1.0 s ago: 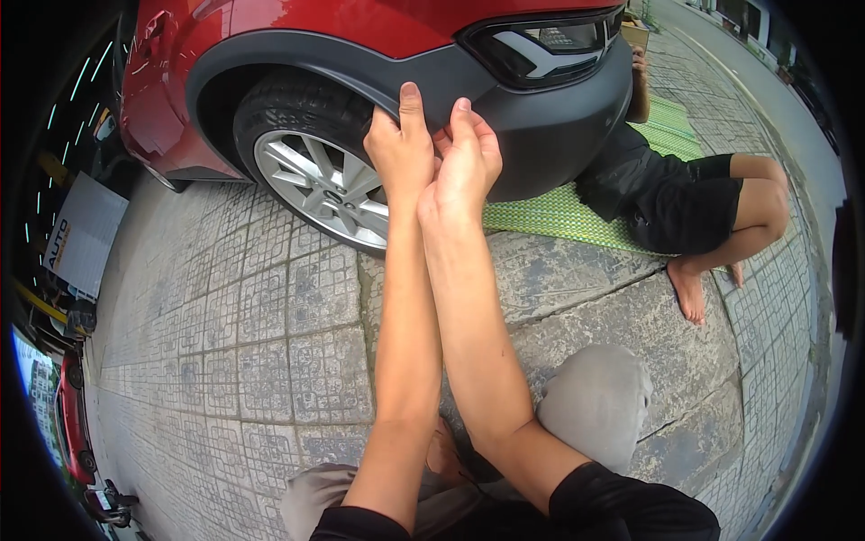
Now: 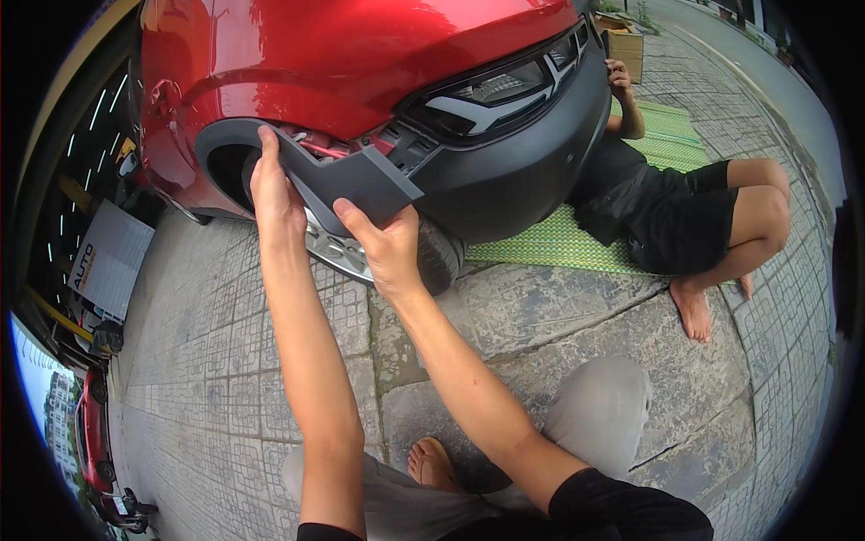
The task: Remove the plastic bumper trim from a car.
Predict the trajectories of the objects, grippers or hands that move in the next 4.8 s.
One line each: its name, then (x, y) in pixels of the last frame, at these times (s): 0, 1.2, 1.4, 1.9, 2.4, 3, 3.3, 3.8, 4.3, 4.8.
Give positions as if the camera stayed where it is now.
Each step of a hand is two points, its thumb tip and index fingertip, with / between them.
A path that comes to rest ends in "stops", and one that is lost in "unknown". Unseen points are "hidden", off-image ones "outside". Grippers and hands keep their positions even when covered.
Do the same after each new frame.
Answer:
dark gray plastic wheel arch trim: (308, 169) (295, 183) (307, 150) (262, 122) (260, 112) (260, 116) (257, 122) (257, 147) (217, 239) (264, 173)
left hand: (263, 129)/(291, 135) (249, 161)/(272, 146) (266, 148)/(292, 131) (293, 133)/(317, 124) (282, 93)/(305, 111) (286, 94)/(298, 111) (265, 111)/(277, 125) (221, 148)/(247, 133) (203, 163)/(222, 170) (249, 164)/(263, 154)
right hand: (337, 205)/(347, 180) (359, 222)/(354, 203) (400, 197)/(397, 173) (279, 134)/(312, 105) (307, 111)/(339, 105) (305, 116)/(330, 108) (290, 127)/(316, 123) (268, 188)/(281, 149) (199, 273)/(236, 224) (283, 223)/(321, 198)

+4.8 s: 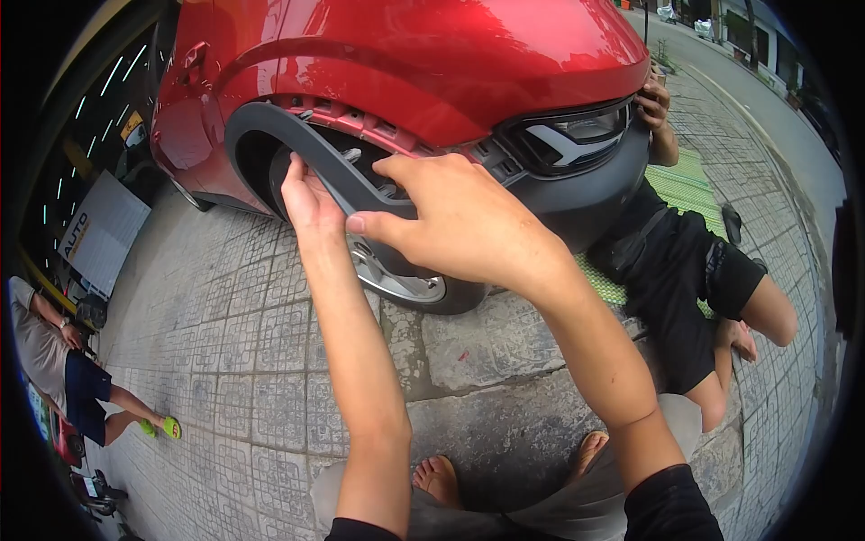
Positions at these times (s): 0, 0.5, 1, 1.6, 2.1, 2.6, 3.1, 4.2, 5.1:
dark gray plastic wheel arch trim: (326, 161) (320, 184) (322, 161) (289, 210) (263, 233) (245, 238) (282, 229) (273, 209) (387, 167)
left hand: (297, 149)/(316, 141) (435, 184)/(448, 178) (445, 190)/(447, 181) (441, 192)/(445, 182) (329, 193)/(348, 148) (346, 169)/(366, 140) (455, 220)/(472, 204) (449, 219)/(453, 213) (486, 219)/(492, 214)
right hand: (369, 222)/(404, 202) (341, 294)/(367, 216) (289, 335)/(296, 263) (245, 385)/(245, 320) (224, 396)/(223, 333) (184, 431)/(181, 377) (212, 396)/(219, 348) (741, 372)/(728, 352) (435, 180)/(472, 154)

